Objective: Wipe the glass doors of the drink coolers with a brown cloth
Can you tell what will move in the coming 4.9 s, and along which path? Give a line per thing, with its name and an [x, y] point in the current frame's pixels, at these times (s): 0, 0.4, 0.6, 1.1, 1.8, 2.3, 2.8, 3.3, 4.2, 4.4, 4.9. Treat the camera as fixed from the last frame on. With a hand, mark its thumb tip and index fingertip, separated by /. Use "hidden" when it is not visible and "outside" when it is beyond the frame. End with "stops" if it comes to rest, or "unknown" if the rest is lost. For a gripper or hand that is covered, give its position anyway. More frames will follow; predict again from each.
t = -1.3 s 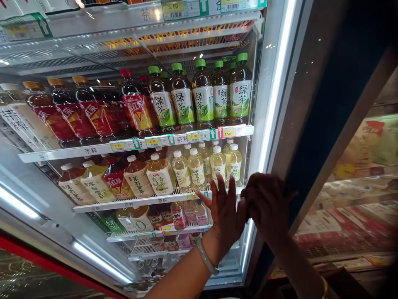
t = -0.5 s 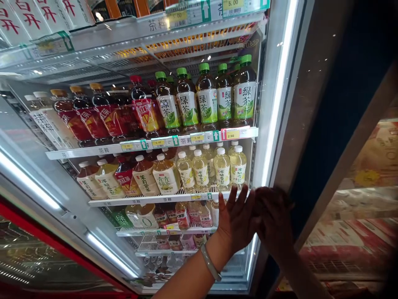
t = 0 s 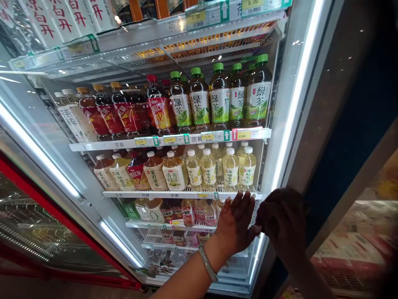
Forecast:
brown cloth: [281, 208] [263, 213] [273, 196] [261, 196] [235, 208] [222, 207] [212, 203] [195, 199] [168, 200] [152, 205] [140, 211]
left hand: [258, 225]/[253, 198] [254, 233]/[244, 199] [254, 233]/[244, 199] [240, 226]/[232, 200] [210, 206]/[206, 191] [195, 209]/[194, 193] [179, 212]/[179, 196] [166, 210]/[161, 195] [140, 207]/[132, 193] [134, 209]/[125, 194] [121, 210]/[111, 196]
right hand: [264, 212]/[265, 203] [249, 220]/[246, 209] [255, 208]/[261, 197] [243, 209]/[247, 201] [225, 217]/[223, 212] [212, 214]/[211, 209] [202, 214]/[201, 207] [185, 209]/[182, 205] [161, 211]/[155, 206] [146, 214]/[140, 211] [135, 219]/[130, 217]

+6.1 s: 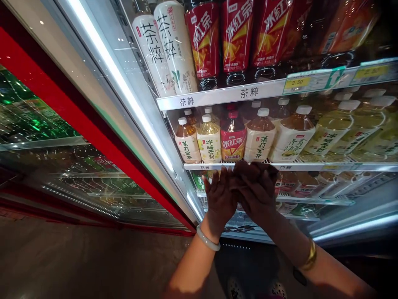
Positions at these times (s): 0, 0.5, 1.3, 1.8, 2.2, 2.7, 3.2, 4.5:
brown cloth: [253, 177] [233, 183] hidden hidden hidden [230, 203] [228, 208] [301, 203]
left hand: [232, 188]/[231, 173] [219, 189]/[218, 174] unknown
right hand: [243, 192]/[239, 190] [231, 197]/[225, 197] unknown

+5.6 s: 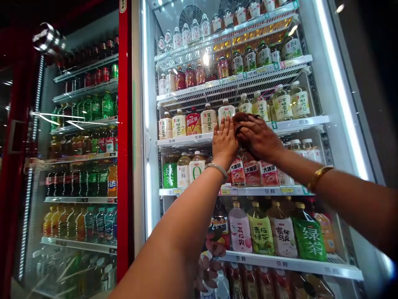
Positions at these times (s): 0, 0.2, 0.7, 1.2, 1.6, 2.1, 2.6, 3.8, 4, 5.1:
brown cloth: [246, 128] [272, 119] [257, 129] [267, 117] [287, 123] [331, 112] [356, 121] [346, 136] [351, 152] [328, 154]
left hand: [235, 133]/[233, 118] [236, 133]/[233, 118] [239, 135]/[242, 119] [253, 132]/[257, 116] [268, 131]/[269, 115] [285, 136]/[285, 118] [300, 145]/[306, 125] [319, 154]/[319, 133] [319, 156]/[317, 135] [284, 162]/[288, 143]
right hand: [244, 136]/[239, 129] [260, 130]/[258, 119] [253, 135]/[249, 126] [269, 130]/[260, 124] [287, 133]/[277, 127] [323, 125]/[314, 118] [336, 131]/[337, 117] [340, 153]/[334, 142] [342, 162]/[338, 149] [308, 163]/[311, 148]

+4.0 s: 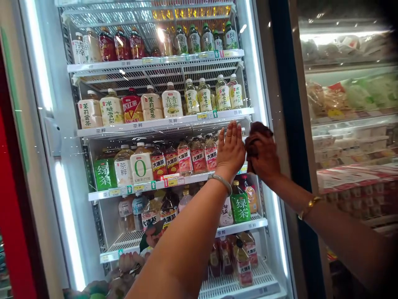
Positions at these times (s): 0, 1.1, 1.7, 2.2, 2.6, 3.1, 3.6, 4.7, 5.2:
brown cloth: [258, 139] [244, 141] [213, 142] [193, 145] [178, 148] [165, 144] [165, 142] [100, 155] [79, 151]
left hand: [240, 143]/[238, 125] [215, 150]/[218, 133] [204, 155]/[207, 138] [181, 159]/[185, 141] [172, 164]/[174, 145] [157, 165]/[156, 146] [139, 163]/[138, 145] [98, 168]/[98, 151] [79, 174]/[81, 155]
right hand: [253, 147]/[251, 137] [232, 150]/[233, 137] [213, 157]/[208, 148] [194, 159]/[186, 154] [177, 165]/[169, 157] [162, 160]/[156, 151] [157, 157]/[154, 146] [103, 168]/[93, 162] [82, 164]/[72, 156]

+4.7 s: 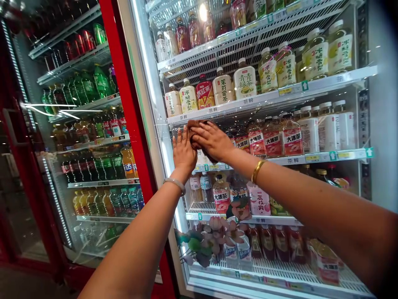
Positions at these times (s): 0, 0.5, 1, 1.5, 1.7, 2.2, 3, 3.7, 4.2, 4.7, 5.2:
brown cloth: [198, 132] [186, 128] [176, 125] [168, 134] [165, 147] [149, 142] [173, 139] [200, 145] [200, 145] [199, 144] [210, 134]
left hand: [194, 143]/[192, 129] [183, 147]/[181, 133] [174, 148]/[166, 135] [167, 147]/[163, 135] [161, 150]/[156, 139] [152, 155]/[151, 140] [170, 153]/[172, 139] [201, 154]/[195, 140] [205, 157]/[204, 143] [204, 154]/[200, 146] [212, 142]/[209, 134]
right hand: [202, 142]/[193, 138] [189, 138]/[180, 132] [176, 137]/[170, 129] [168, 150]/[160, 134] [167, 166]/[156, 149] [182, 154]/[169, 145] [183, 149]/[176, 138] [205, 147]/[193, 135] [206, 146]/[195, 134] [206, 145]/[195, 133] [221, 142]/[212, 130]

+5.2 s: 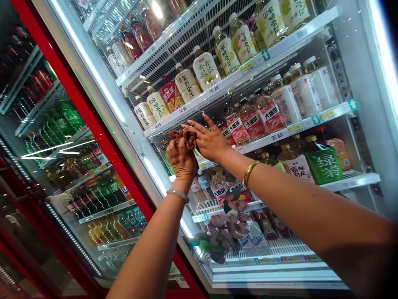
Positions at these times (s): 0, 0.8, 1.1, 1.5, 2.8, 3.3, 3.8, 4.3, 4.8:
brown cloth: [183, 138] [194, 132] [190, 126] [199, 122] [237, 113] [227, 97] [247, 105] [261, 99] [254, 75]
left hand: [188, 145]/[182, 138] [202, 140]/[195, 132] [193, 131]/[189, 124] [202, 130]/[200, 121] [238, 121]/[240, 108] [232, 109]/[231, 97] [243, 111]/[247, 101] [259, 107]/[263, 97] [252, 89]/[249, 75]
right hand: [195, 143]/[182, 134] [207, 136]/[194, 128] [216, 130]/[202, 121] [223, 123]/[214, 104] [249, 110]/[239, 93] [255, 104]/[246, 82] [264, 103]/[250, 90] [277, 89]/[269, 70] [279, 86]/[270, 67]

